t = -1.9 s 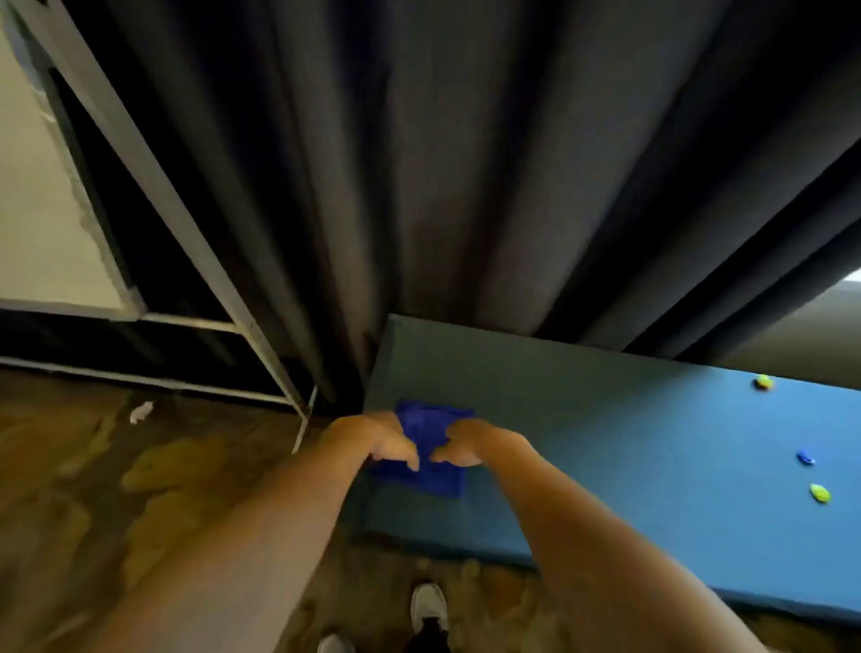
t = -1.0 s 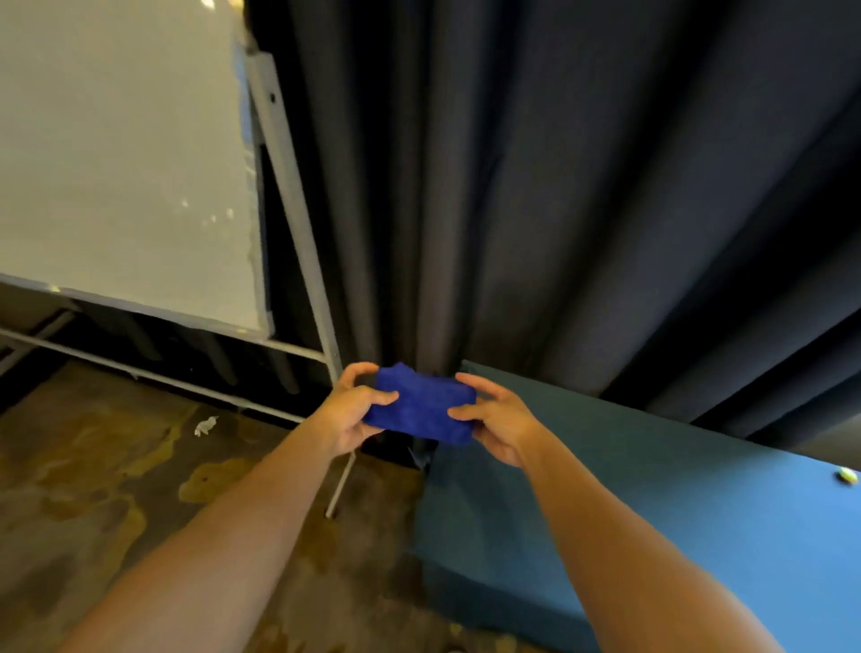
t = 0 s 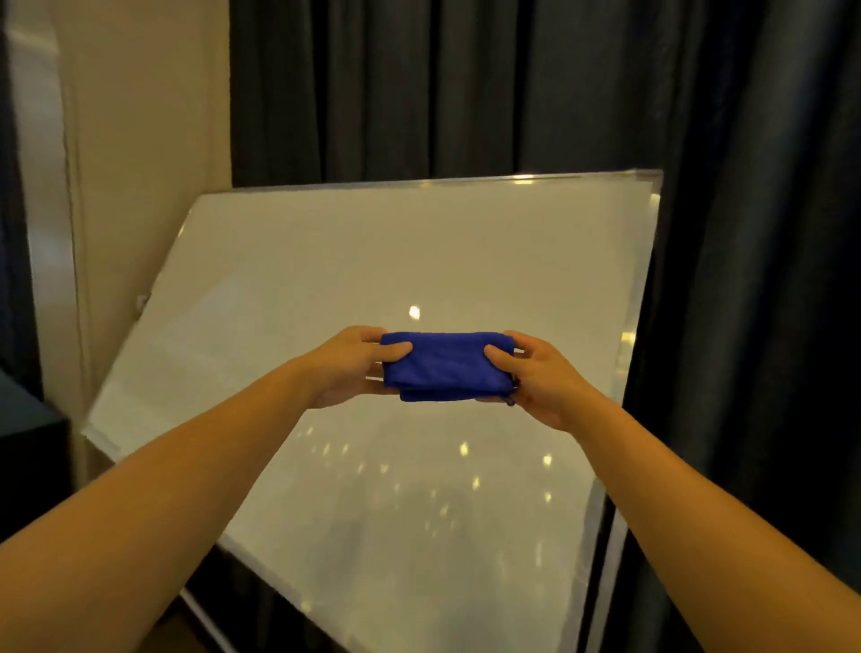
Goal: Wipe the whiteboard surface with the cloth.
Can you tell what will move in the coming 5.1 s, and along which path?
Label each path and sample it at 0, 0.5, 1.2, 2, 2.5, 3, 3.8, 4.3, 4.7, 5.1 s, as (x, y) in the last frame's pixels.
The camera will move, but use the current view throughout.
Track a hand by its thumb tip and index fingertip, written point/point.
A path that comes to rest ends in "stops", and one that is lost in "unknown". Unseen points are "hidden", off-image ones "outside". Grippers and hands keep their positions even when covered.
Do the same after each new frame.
blue cloth: (448, 365) (426, 239) (418, 171) (472, 176) (489, 177) (534, 179) (547, 178) (635, 184) (623, 177) (641, 187)
left hand: (410, 348)/(413, 351) (400, 234)/(404, 230) (415, 168)/(412, 170) (417, 187)/(414, 183) (425, 196)/(423, 174) (438, 202)/(428, 171) (469, 211)/(461, 175) (508, 219)/(499, 181) (523, 226)/(515, 184) (525, 233)/(518, 187)
right hand: (485, 348)/(478, 346) (445, 226)/(445, 223) (412, 176)/(416, 151) (445, 196)/(460, 165) (460, 196)/(478, 164) (497, 184)/(527, 160) (522, 201)/(535, 170) (591, 197)/(632, 175) (588, 197)/(621, 170) (594, 200)/(640, 181)

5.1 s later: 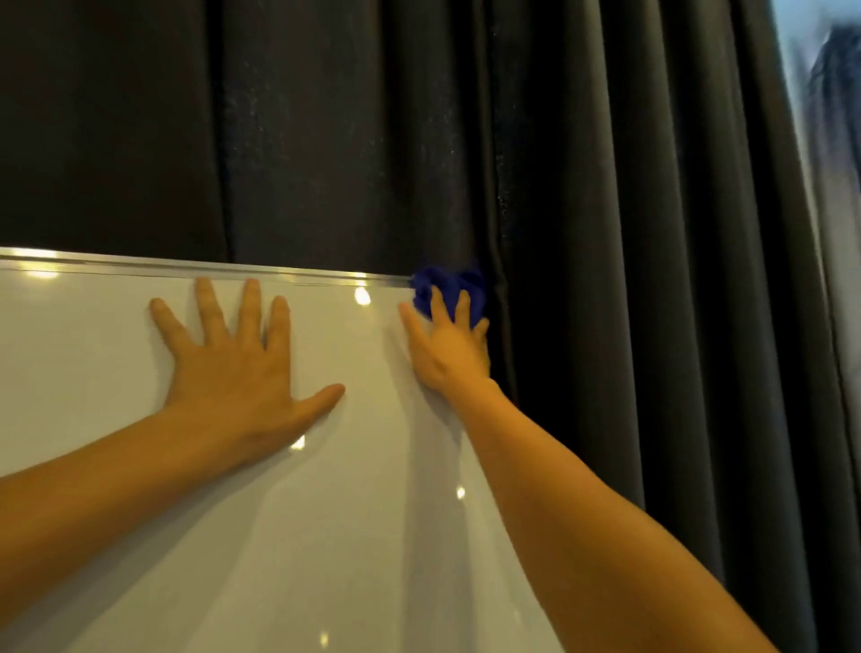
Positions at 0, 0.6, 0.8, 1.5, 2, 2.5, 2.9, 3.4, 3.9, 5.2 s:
blue cloth: (448, 296) (534, 550) outside outside outside outside outside outside outside outside
left hand: (339, 380)/(273, 285) (408, 476)/(355, 361) (471, 625)/(450, 475) outside/(552, 634) outside outside outside outside outside outside
right hand: (402, 312)/(436, 288) (459, 561)/(525, 516) outside outside outside outside outside outside outside outside

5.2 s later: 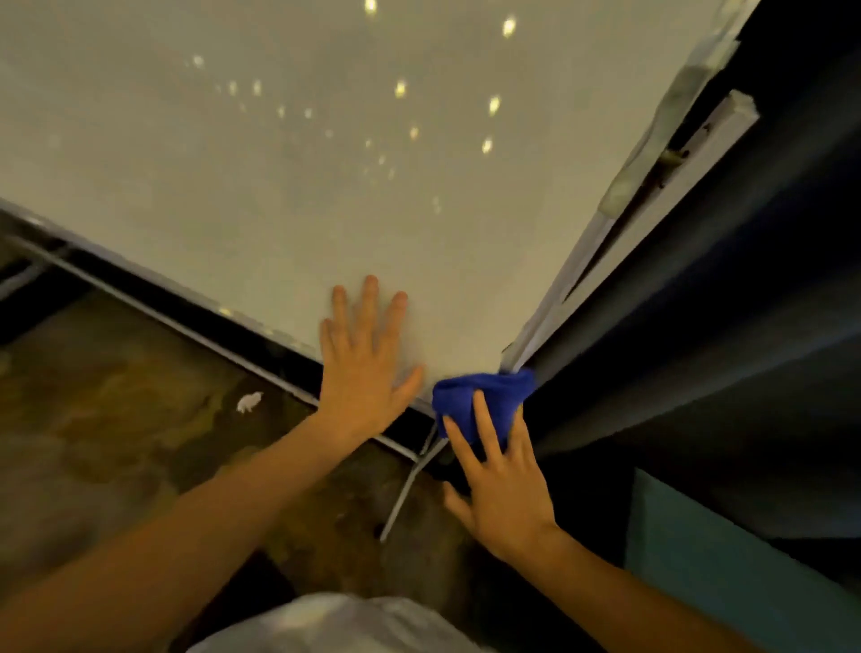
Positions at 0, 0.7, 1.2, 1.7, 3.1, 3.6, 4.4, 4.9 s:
blue cloth: (480, 404) (493, 403) (504, 388) (524, 402) (290, 376) (352, 409) (182, 322) (114, 277)
left hand: (420, 363)/(395, 293) (338, 364)/(400, 351) (359, 364)/(412, 349) (359, 379)/(400, 371) (417, 370)/(393, 399) (411, 353)/(386, 399) (286, 289)/(257, 309) (267, 281)/(239, 300)
right hand: (440, 481)/(450, 415) (494, 494)/(473, 420) (531, 483)/(486, 416) (593, 475)/(520, 430) (342, 401)/(319, 396) (378, 424)/(358, 415) (222, 351)/(197, 354) (160, 324)/(102, 290)

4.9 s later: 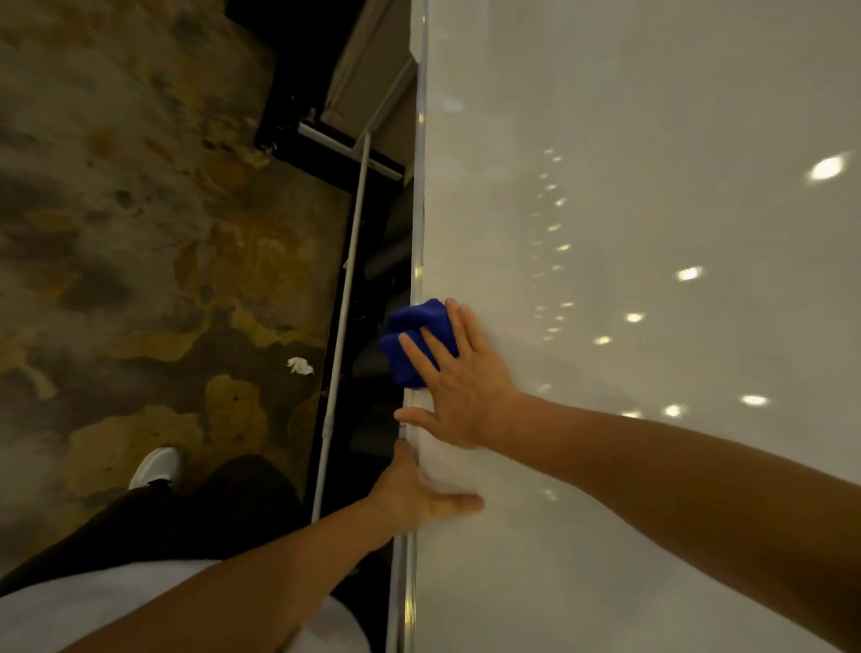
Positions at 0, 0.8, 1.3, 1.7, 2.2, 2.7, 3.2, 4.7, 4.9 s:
blue cloth: (421, 342) (411, 231) (417, 203) (417, 160) (428, 114) (442, 94) (448, 22) outside outside
left hand: (487, 504)/(437, 430) (475, 340)/(445, 325) (476, 294)/(437, 300) (476, 258)/(433, 270) (491, 216)/(444, 236) (479, 106)/(456, 152) (419, 86)/(426, 95) outside outside
right hand: (394, 406)/(402, 331) (384, 265)/(382, 253) (378, 246)/(376, 233) (398, 193)/(386, 169) (409, 144)/(400, 119) (434, 108)/(422, 89) (439, 25)/(432, 7) outside outside

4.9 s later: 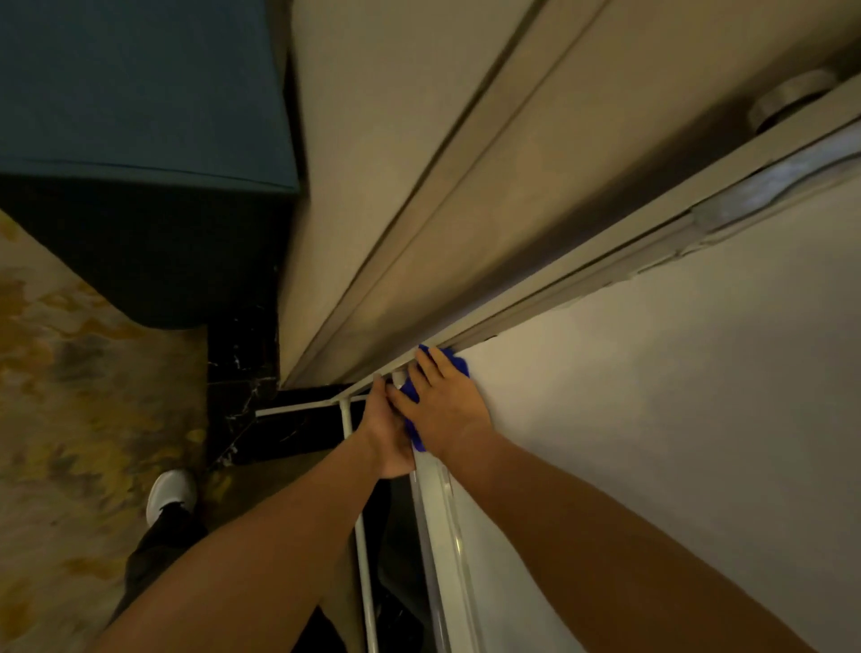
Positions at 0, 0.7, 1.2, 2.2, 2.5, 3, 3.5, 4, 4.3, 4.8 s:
blue cloth: (435, 394) (434, 371) (419, 350) (419, 341) (435, 320) (681, 238) outside outside outside hidden
left hand: (386, 370)/(433, 393) (390, 365)/(444, 391) (314, 367)/(374, 433) (315, 363)/(333, 418) (358, 313)/(362, 340) (564, 259)/(543, 294) (750, 232)/(650, 287) outside outside outside
right hand: (414, 427)/(386, 374) (428, 357)/(427, 334) (427, 367)/(418, 296) (357, 386)/(353, 302) (412, 348)/(408, 268) (642, 294)/(643, 174) outside outside outside unknown

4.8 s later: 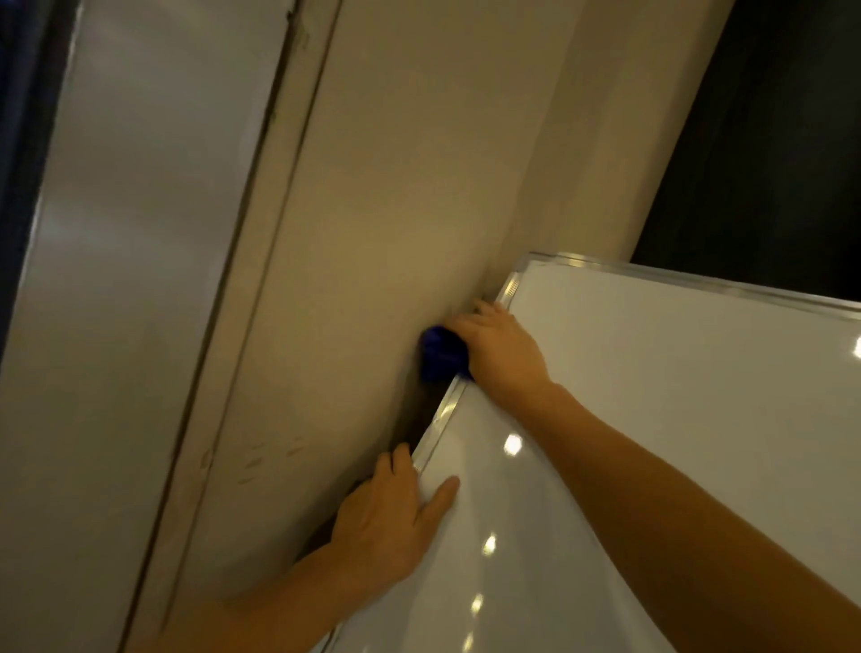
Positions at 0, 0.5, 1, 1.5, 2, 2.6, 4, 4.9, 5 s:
blue cloth: (453, 353) (476, 325) (497, 285) (557, 247) (651, 263) outside outside hidden hidden
left hand: (455, 475)/(413, 448) (485, 435)/(431, 394) (534, 372)/(463, 321) (547, 352)/(507, 291) (672, 335)/(639, 266) outside/(817, 290) outside unknown
right hand: (462, 348)/(448, 323) (485, 329)/(471, 298) (497, 283)/(485, 260) (563, 252)/(558, 232) (645, 277)/(656, 245) outside outside unknown

